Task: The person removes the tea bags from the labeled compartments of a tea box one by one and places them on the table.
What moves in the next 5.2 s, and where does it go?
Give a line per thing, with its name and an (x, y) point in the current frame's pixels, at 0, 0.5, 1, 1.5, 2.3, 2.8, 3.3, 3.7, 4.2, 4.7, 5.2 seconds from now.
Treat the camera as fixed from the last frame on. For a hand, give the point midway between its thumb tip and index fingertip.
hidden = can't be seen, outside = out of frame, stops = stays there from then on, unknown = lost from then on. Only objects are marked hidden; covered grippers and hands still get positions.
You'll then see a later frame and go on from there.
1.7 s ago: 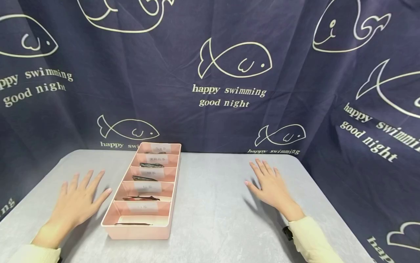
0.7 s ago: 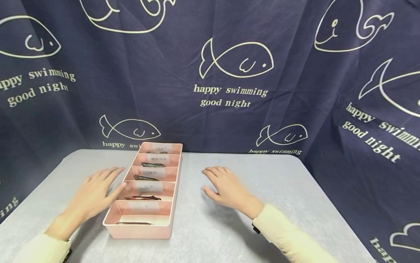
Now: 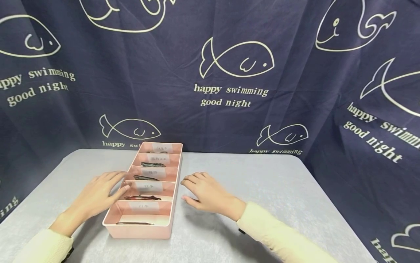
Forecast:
white and black tea bag: (135, 224) (135, 224) (135, 224) (135, 224) (134, 222) (136, 222) (137, 220) (138, 218) (144, 211) (156, 192) (181, 174)
right hand: (185, 190) (171, 199) (159, 210) (155, 219) (151, 221) (152, 220) (151, 218) (152, 212) (156, 202) (170, 183) (194, 167)

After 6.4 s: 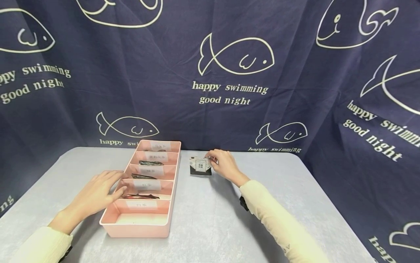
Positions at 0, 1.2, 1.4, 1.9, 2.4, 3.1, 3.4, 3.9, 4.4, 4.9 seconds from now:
right hand: (211, 159) (212, 157) (212, 157) (211, 157) (207, 160) (192, 171) (183, 177) (171, 186) (159, 190) (153, 193)

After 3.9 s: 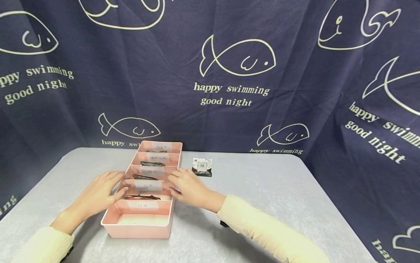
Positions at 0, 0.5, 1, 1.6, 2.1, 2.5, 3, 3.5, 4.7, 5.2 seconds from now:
red and black tea bag: hidden hidden (142, 196) (143, 196) (142, 195) (142, 194) (144, 190) (147, 183) (183, 168) (211, 163)
right hand: (172, 187) (160, 190) (154, 194) (155, 192) (154, 195) (154, 193) (155, 187) (159, 179) (197, 162) (225, 157)

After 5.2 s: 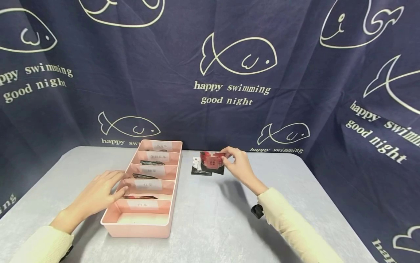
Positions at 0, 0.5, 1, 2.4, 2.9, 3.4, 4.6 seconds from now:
red and black tea bag: (212, 162) (224, 166) stops
right hand: (226, 157) (237, 159) (239, 160) (236, 161) (226, 163) (208, 170) (168, 189)

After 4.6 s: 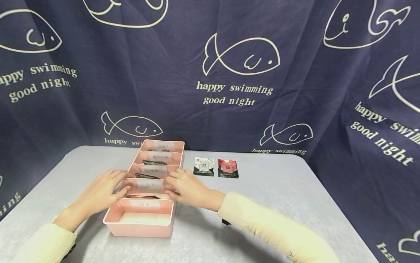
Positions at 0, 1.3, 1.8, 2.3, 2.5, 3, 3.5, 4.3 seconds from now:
red and black tea bag: hidden (141, 195) (142, 194) (143, 193) (145, 190) (151, 182) (165, 171) (207, 165)
right hand: (170, 189) (156, 194) (155, 193) (158, 189) (160, 187) (165, 177) (179, 165) (220, 161)

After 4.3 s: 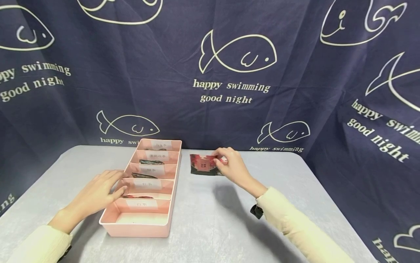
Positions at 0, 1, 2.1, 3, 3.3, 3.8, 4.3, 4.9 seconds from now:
red and black tea bag: (204, 164) (243, 165) (250, 166) stops
right hand: (218, 159) (257, 160) (264, 160) (261, 162) (261, 159) (250, 161) (232, 167) (208, 177)

